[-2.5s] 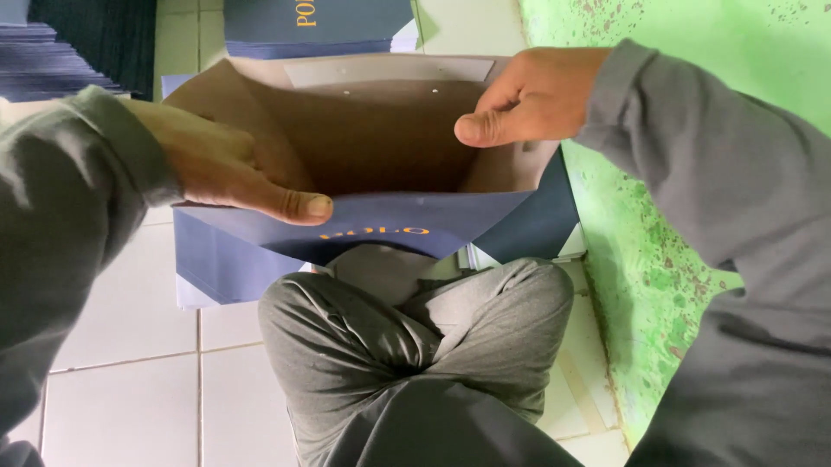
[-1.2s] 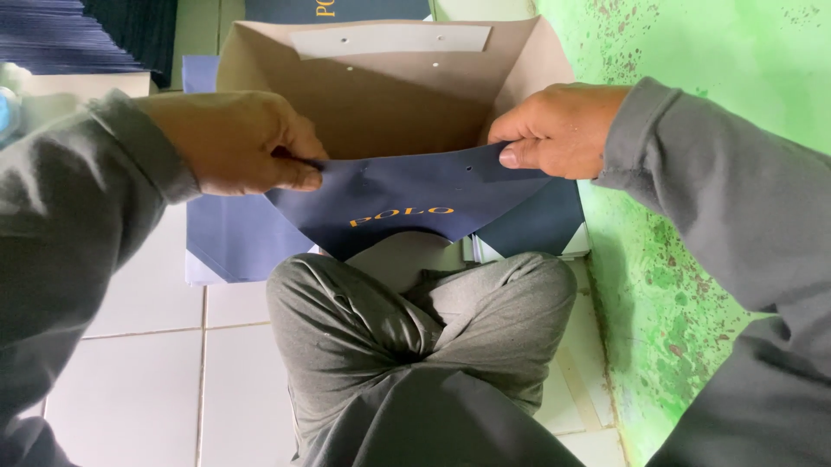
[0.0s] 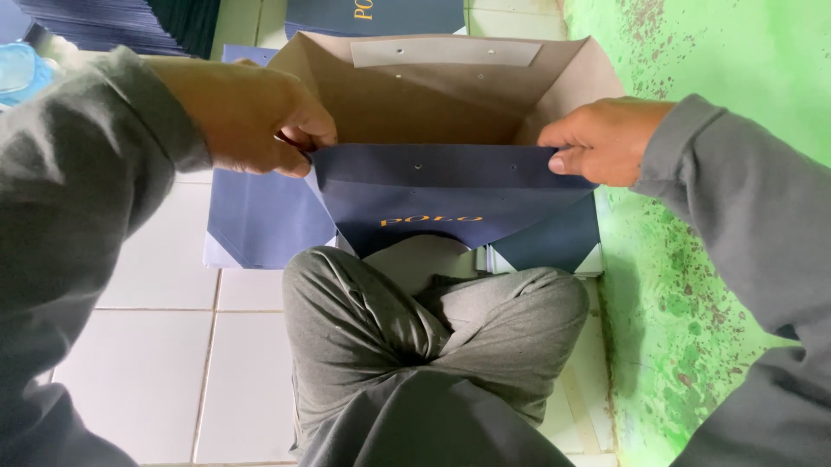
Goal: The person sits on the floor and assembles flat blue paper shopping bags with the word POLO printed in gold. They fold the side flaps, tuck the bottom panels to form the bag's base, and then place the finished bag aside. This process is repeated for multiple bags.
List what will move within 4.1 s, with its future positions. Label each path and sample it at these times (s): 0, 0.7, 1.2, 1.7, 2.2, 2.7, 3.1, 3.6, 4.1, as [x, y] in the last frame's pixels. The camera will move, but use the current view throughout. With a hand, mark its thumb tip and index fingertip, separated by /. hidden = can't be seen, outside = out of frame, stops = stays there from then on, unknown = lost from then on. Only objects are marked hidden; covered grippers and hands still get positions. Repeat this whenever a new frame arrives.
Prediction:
blue POLO paper shopping bag: [435, 140] [417, 142] [445, 136] [429, 128] [433, 130] [440, 129] [438, 122] [451, 119] [451, 113]
left hand: [293, 167]/[315, 158] [321, 154]/[318, 151] [369, 155]/[376, 95] [362, 187]/[360, 119] [358, 179]/[355, 120] [369, 181]/[356, 120] [400, 171]/[410, 146] [387, 165]/[415, 170] [411, 160]/[420, 175]
right hand: [562, 163]/[552, 154] [576, 169]/[538, 163] [577, 163]/[525, 161] [570, 147]/[541, 138] [579, 160]/[546, 148] [494, 203]/[505, 149] [503, 180]/[510, 180] [476, 176]/[478, 171] [437, 170]/[448, 166]

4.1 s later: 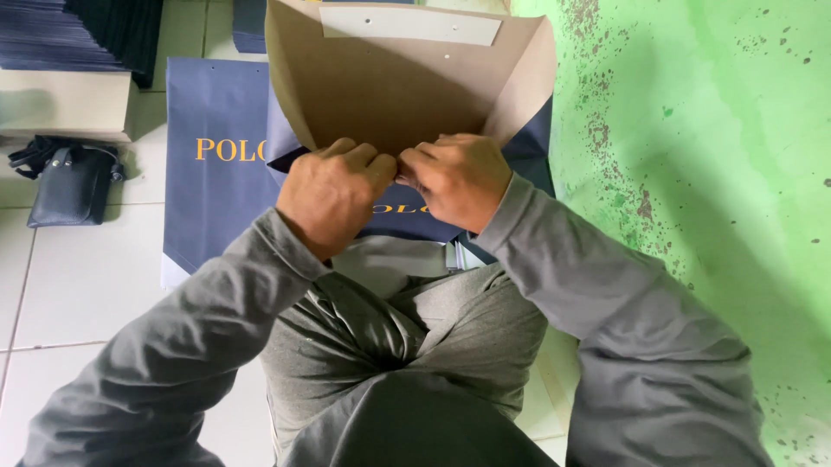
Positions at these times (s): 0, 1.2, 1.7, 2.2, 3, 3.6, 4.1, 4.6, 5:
blue POLO paper shopping bag: [408, 114] [385, 98] [413, 141] [380, 144] [374, 140] [391, 145] [393, 145] [381, 146] [379, 144]
left hand: [370, 164]/[381, 178] [404, 179]/[395, 126] [253, 111]/[292, 108] [330, 201]/[301, 197] [370, 156]/[334, 156] [273, 165]/[277, 159] [275, 129]/[282, 121] [323, 154]/[286, 139] [341, 207]/[321, 132]
right hand: [398, 172]/[410, 167] [407, 123]/[440, 161] [475, 131]/[454, 124] [453, 61]/[422, 64] [474, 187]/[441, 164] [541, 140]/[524, 144] [535, 129]/[503, 115] [535, 127]/[490, 113] [503, 120]/[495, 126]

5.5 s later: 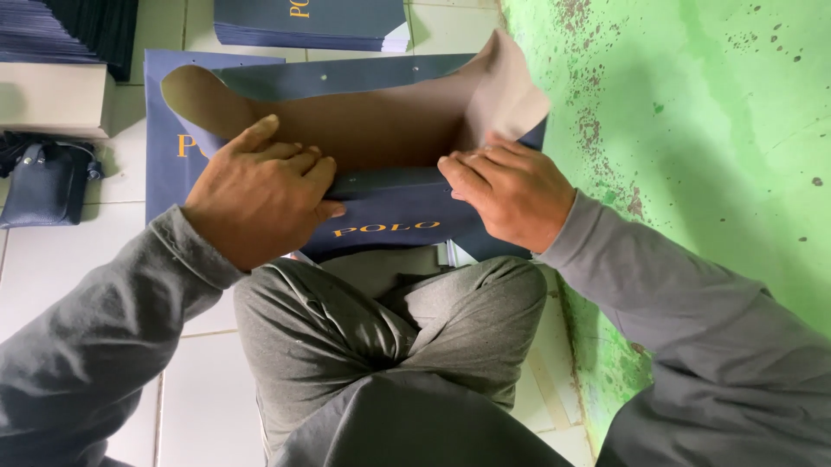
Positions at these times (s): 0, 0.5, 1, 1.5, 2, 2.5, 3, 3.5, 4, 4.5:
blue POLO paper shopping bag: [370, 145] [379, 146] [374, 145] [388, 133] [401, 143] [405, 147] [399, 146] [376, 146] [378, 146] [384, 149]
left hand: [339, 209]/[316, 165] [349, 182]/[352, 202] [335, 190]/[310, 190] [329, 174]/[340, 172] [216, 70]/[304, 52] [306, 192]/[364, 148] [340, 209]/[331, 168] [332, 231]/[358, 184] [341, 224]/[338, 210] [322, 253]/[358, 180]
right hand: [453, 187]/[446, 158] [403, 192]/[407, 188] [451, 176]/[461, 182] [435, 163]/[427, 143] [416, 212]/[416, 217] [473, 179]/[468, 184] [483, 234]/[450, 160] [452, 218]/[438, 191] [460, 207]/[435, 170] [466, 220]/[448, 177]

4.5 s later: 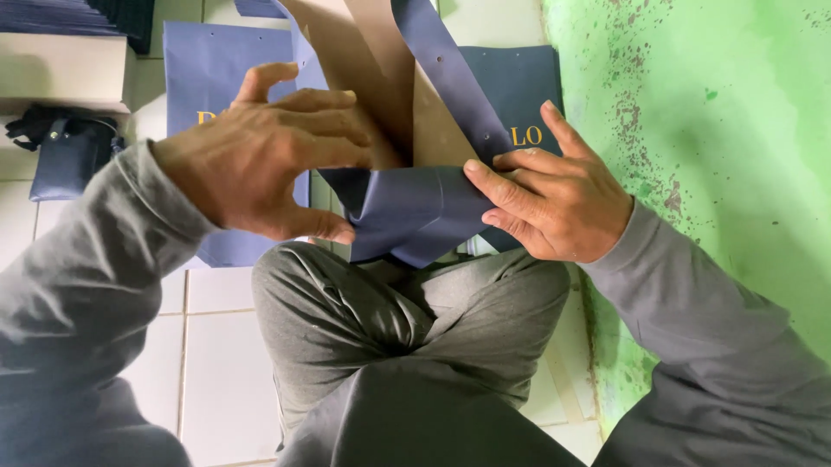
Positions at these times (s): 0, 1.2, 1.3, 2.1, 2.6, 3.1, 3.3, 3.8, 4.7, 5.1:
blue POLO paper shopping bag: [403, 136] [410, 139] [413, 140] [411, 140] [407, 133] [417, 131] [418, 132] [434, 137] [405, 152] [396, 168]
left hand: [335, 244]/[374, 168] [374, 257]/[390, 161] [383, 245]/[403, 154] [388, 218]/[382, 218] [432, 199]/[422, 203] [406, 224]/[338, 174] [352, 221]/[341, 158] [358, 133]/[399, 98] [395, 213]/[424, 227] [379, 224]/[402, 224]
right hand: [485, 214]/[469, 168] [490, 208]/[495, 177] [496, 193]/[500, 165] [471, 210]/[469, 191] [445, 202]/[454, 211] [479, 193]/[475, 182] [477, 196]/[467, 191] [516, 179]/[499, 188] [546, 207]/[527, 209] [538, 208]/[520, 211]

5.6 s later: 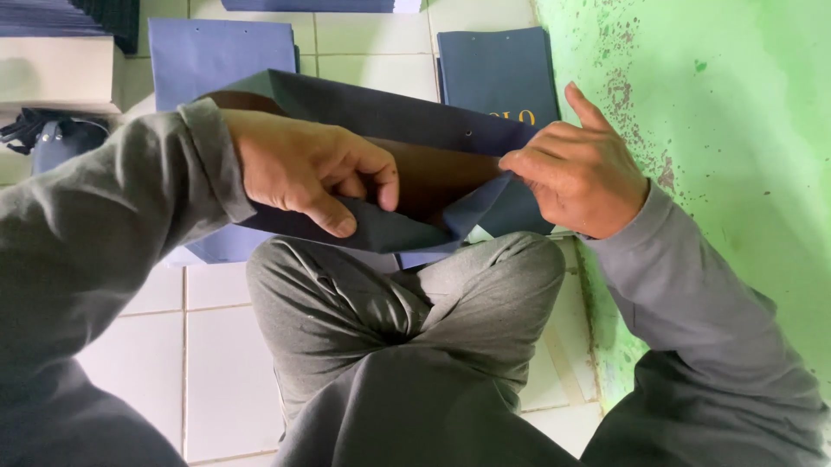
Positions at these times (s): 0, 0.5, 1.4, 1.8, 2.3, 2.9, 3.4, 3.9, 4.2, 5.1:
blue POLO paper shopping bag: [390, 169] [390, 175] [384, 130] [388, 128] [392, 130] [372, 136] [360, 130] [347, 127] [366, 108] [388, 125]
left hand: [340, 233]/[384, 215] [332, 222]/[378, 216] [365, 186]/[390, 162] [367, 188]/[388, 159] [299, 151]/[339, 76] [302, 179]/[318, 119] [314, 183]/[307, 133] [292, 63]/outside [277, 70]/[281, 40] [333, 273]/[353, 225]
right hand: [524, 167]/[508, 167] [532, 182]/[523, 182] [462, 206]/[450, 187] [462, 232]/[467, 215] [515, 193]/[517, 188] [423, 168]/[448, 190] [366, 202]/[370, 148] [387, 142]/[391, 152] [438, 81]/[418, 92] [510, 195]/[444, 163]

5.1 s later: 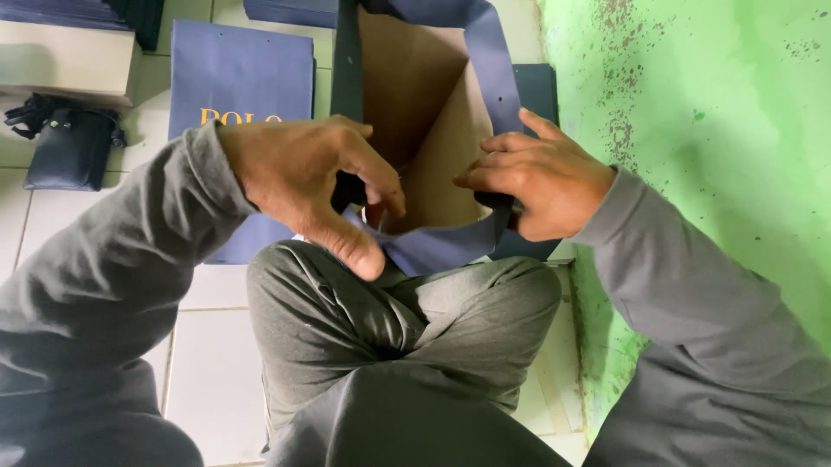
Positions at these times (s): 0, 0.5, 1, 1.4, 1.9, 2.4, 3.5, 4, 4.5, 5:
blue POLO paper shopping bag: [422, 140] [427, 140] [432, 139] [433, 138] [419, 139] [415, 139] [407, 133] [446, 122] [454, 125] [477, 131]
left hand: [364, 276]/[383, 232] [394, 234]/[421, 231] [385, 235]/[428, 193] [386, 236]/[399, 145] [379, 212]/[373, 165] [384, 207]/[387, 208] [377, 196]/[357, 177] [385, 209]/[354, 160] [393, 242]/[375, 175] [352, 207]/[352, 182]
right hand: [526, 218]/[466, 181] [479, 250]/[465, 231] [477, 205]/[468, 197] [487, 201]/[481, 174] [464, 242]/[468, 178] [474, 242]/[490, 232] [478, 225]/[467, 182] [426, 235]/[411, 186] [399, 221]/[385, 194] [370, 196]/[367, 170]

